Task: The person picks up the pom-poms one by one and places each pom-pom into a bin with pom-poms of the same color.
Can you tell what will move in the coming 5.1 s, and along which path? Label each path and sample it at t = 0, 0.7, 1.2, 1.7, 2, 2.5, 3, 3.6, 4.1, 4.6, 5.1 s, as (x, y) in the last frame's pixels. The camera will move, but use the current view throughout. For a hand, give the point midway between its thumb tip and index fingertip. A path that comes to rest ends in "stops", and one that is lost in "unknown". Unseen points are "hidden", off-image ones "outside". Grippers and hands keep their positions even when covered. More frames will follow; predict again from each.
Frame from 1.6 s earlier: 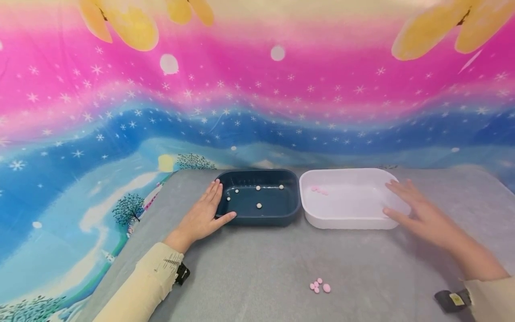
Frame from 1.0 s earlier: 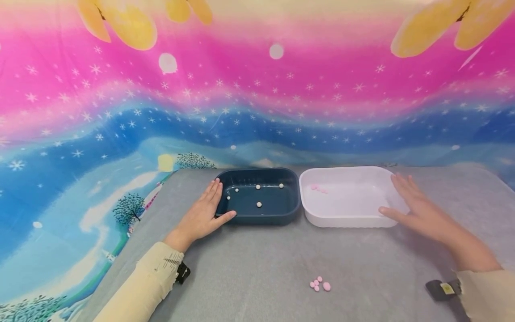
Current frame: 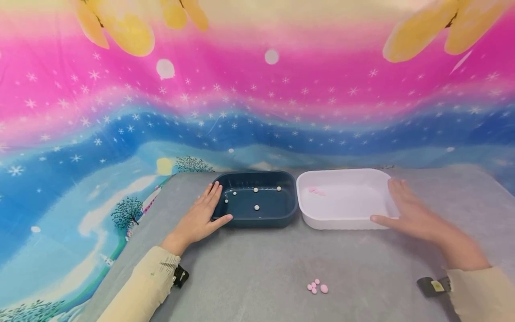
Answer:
left hand: (227, 202) (236, 206) (254, 208) (277, 221) (285, 226) (309, 249) (326, 274) (332, 282) (329, 290) (328, 296) (325, 295)

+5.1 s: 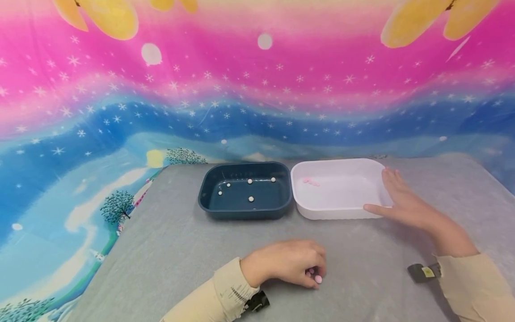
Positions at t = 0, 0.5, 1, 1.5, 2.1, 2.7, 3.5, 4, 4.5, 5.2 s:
large pink pom-pom: (319, 279) (318, 280) (318, 281) (316, 276) (313, 271) (315, 272) (312, 254) (312, 238) (316, 227) (313, 208)
left hand: (320, 286) (321, 285) (320, 285) (317, 279) (317, 276) (318, 276) (315, 256) (316, 240) (320, 229) (316, 211)

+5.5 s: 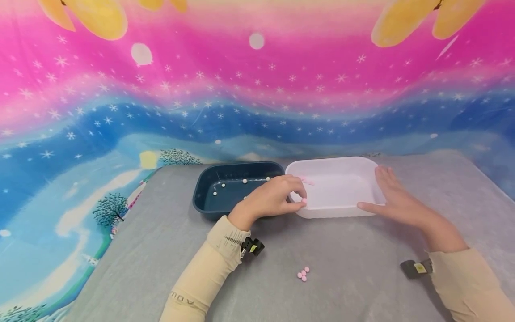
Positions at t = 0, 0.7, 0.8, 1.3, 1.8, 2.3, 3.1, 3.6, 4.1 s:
left hand: (308, 204) (305, 196) (305, 195) (300, 194) (299, 197) (299, 203) (301, 212) (305, 221) (309, 234)

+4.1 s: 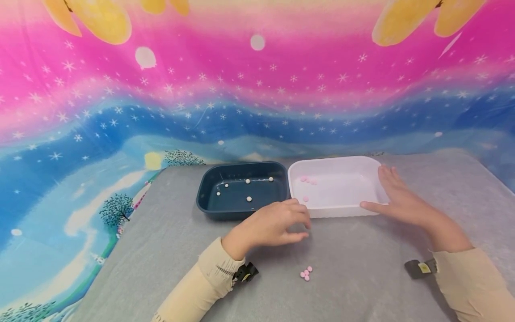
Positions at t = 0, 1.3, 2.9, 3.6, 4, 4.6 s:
left hand: (311, 233) (316, 265) (312, 274) (313, 275) (313, 273) (310, 265)

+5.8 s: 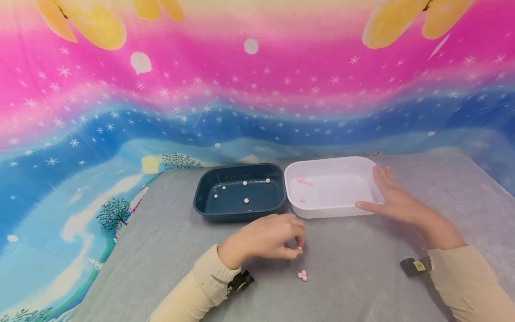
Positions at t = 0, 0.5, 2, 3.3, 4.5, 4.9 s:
small pink pom-pom: (299, 249) (300, 242) (301, 219) (295, 198) (296, 186) hidden
left hand: (302, 251) (304, 245) (304, 222) (299, 200) (300, 187) (299, 188)

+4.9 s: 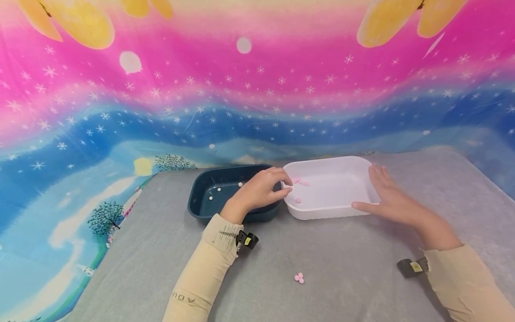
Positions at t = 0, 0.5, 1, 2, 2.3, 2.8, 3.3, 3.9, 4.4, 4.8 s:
left hand: (295, 189) (293, 193) (295, 202) (305, 216) (312, 225) (322, 248) (318, 267) (308, 275) (305, 278) (302, 279)

